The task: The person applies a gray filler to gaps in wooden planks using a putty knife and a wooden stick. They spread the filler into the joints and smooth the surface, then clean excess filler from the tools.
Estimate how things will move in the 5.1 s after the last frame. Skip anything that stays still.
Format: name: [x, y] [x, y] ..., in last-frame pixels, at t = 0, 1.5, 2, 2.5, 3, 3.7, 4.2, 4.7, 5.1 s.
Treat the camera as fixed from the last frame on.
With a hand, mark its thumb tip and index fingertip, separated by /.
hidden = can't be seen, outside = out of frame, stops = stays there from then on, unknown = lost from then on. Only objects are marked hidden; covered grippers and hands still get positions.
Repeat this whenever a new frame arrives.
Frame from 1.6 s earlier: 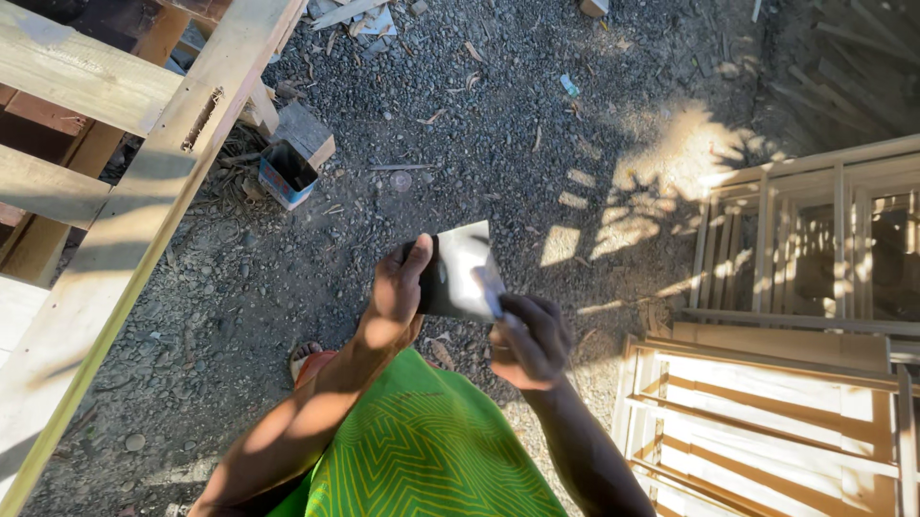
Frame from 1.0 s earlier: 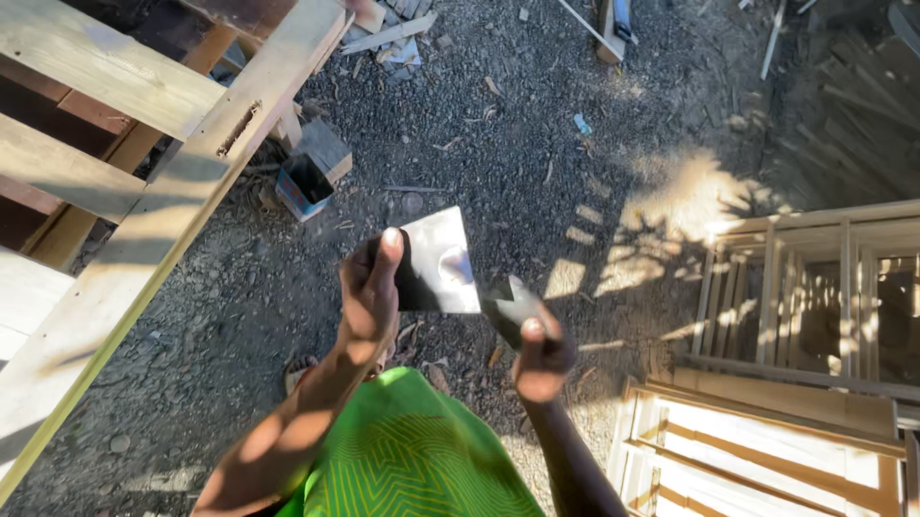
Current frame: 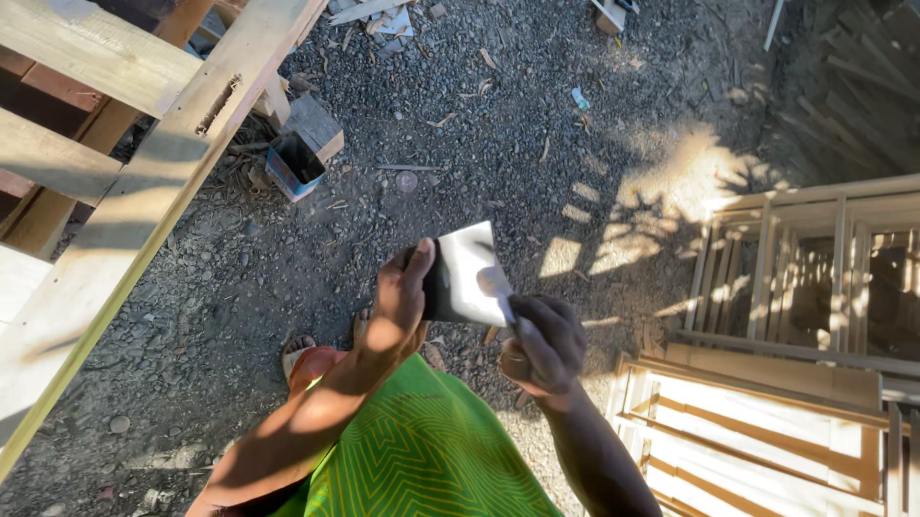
flat metal putty scraper: [463, 276] [455, 255] [486, 254] [475, 249] [446, 242] [473, 291] [361, 246] [230, 182] [162, 131]
flat metal putty scraper: [506, 309] [500, 265] [521, 271] [550, 256] [520, 264] [524, 295] [481, 268] [316, 157] [176, 45]
left hand: [422, 247]/[438, 263] [431, 248]/[446, 237] [448, 232]/[467, 237] [443, 225]/[466, 225] [412, 224]/[434, 232] [440, 252]/[458, 264] [321, 233]/[347, 229] [192, 187]/[215, 182] [129, 135]/[161, 145]
right hand: [505, 333]/[516, 317] [505, 300]/[486, 271] [511, 294]/[519, 260] [568, 285]/[558, 254] [537, 290]/[529, 259] [521, 293]/[519, 286] [513, 275]/[493, 249] [337, 165]/[329, 157] [225, 89]/[181, 83]

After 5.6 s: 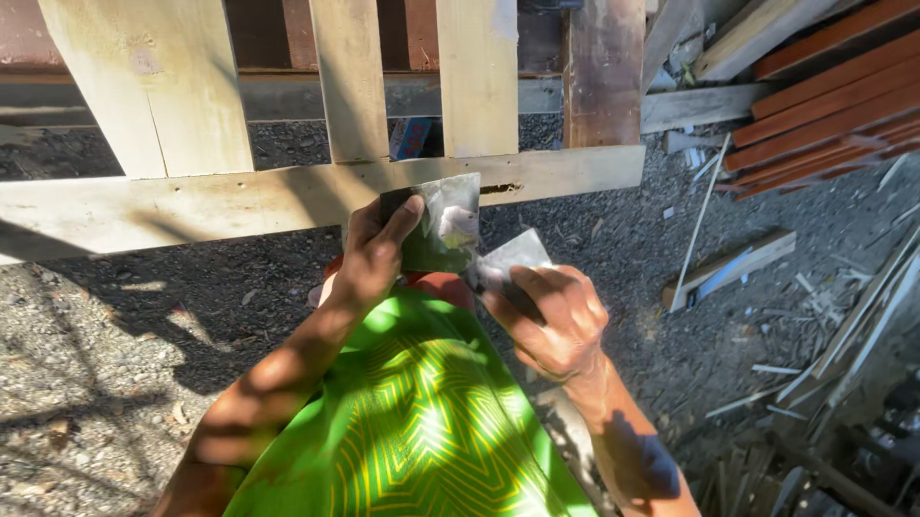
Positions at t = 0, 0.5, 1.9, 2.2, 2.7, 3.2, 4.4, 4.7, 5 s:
flat metal putty scraper: [436, 224] [493, 267] [575, 263] [580, 251] [548, 226] [564, 202] [631, 243] [630, 244] [624, 206]
flat metal putty scraper: [513, 266] [533, 285] [653, 254] [647, 241] [638, 220] [647, 234] [697, 214] [683, 224] [595, 288]
left hand: [416, 204]/[430, 218] [473, 226]/[490, 226] [557, 233]/[565, 233] [558, 218]/[575, 214] [522, 191]/[542, 178] [533, 167]/[567, 167] [617, 205]/[635, 202] [620, 207]/[640, 201] [614, 168]/[640, 168]
right hand: [504, 312]/[496, 291] [548, 254]/[547, 243] [641, 244]/[613, 228] [641, 237]/[603, 223] [691, 204]/[670, 197] [624, 272]/[663, 282] [636, 313]/[623, 296] [657, 241]/[630, 228] [646, 195]/[612, 185]

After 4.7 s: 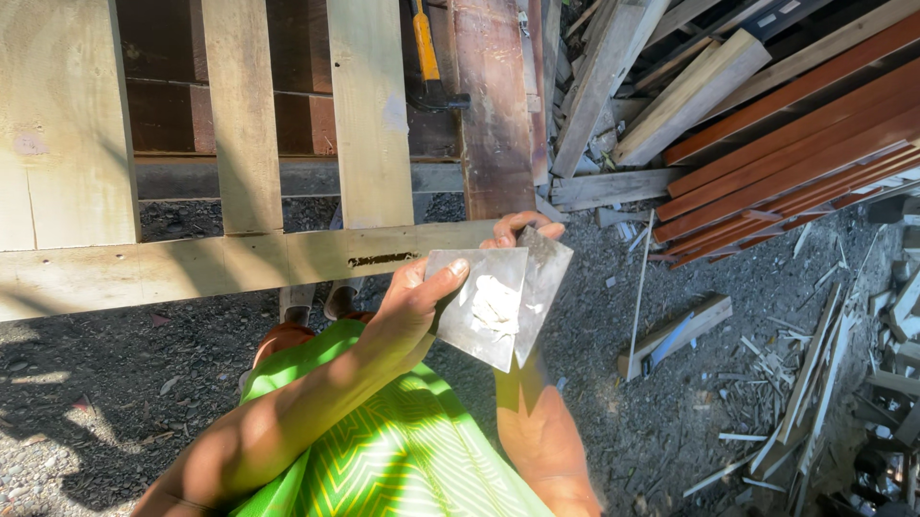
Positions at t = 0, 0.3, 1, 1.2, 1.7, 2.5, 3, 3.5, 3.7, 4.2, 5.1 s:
flat metal putty scraper: [477, 302] [460, 266] [351, 242] [340, 246] [338, 245] [222, 216] [201, 249] [191, 249] [188, 249] [184, 256] [192, 252]
flat metal putty scraper: [542, 284] [466, 347] [497, 279] [447, 273] [405, 252] [383, 248] [377, 237] [389, 239] [401, 232] [403, 242] [370, 240]
left hand: [462, 267]/[486, 263] [442, 232]/[473, 233] [318, 221]/[349, 215] [316, 220]/[341, 216] [319, 219]/[337, 226] [182, 210]/[202, 218] [155, 243]/[176, 249] [146, 249]/[167, 257] [144, 250]/[166, 252] [142, 251]/[163, 245] [146, 248]/[170, 248]
right hand: [521, 301]/[498, 289] [503, 259]/[473, 251] [509, 269]/[504, 258] [465, 284]/[464, 269] [411, 283]/[395, 273] [421, 269]/[389, 250] [392, 270]/[356, 236] [414, 270]/[372, 239] [420, 273]/[384, 232] [429, 276]/[393, 241] [383, 274]/[349, 244]

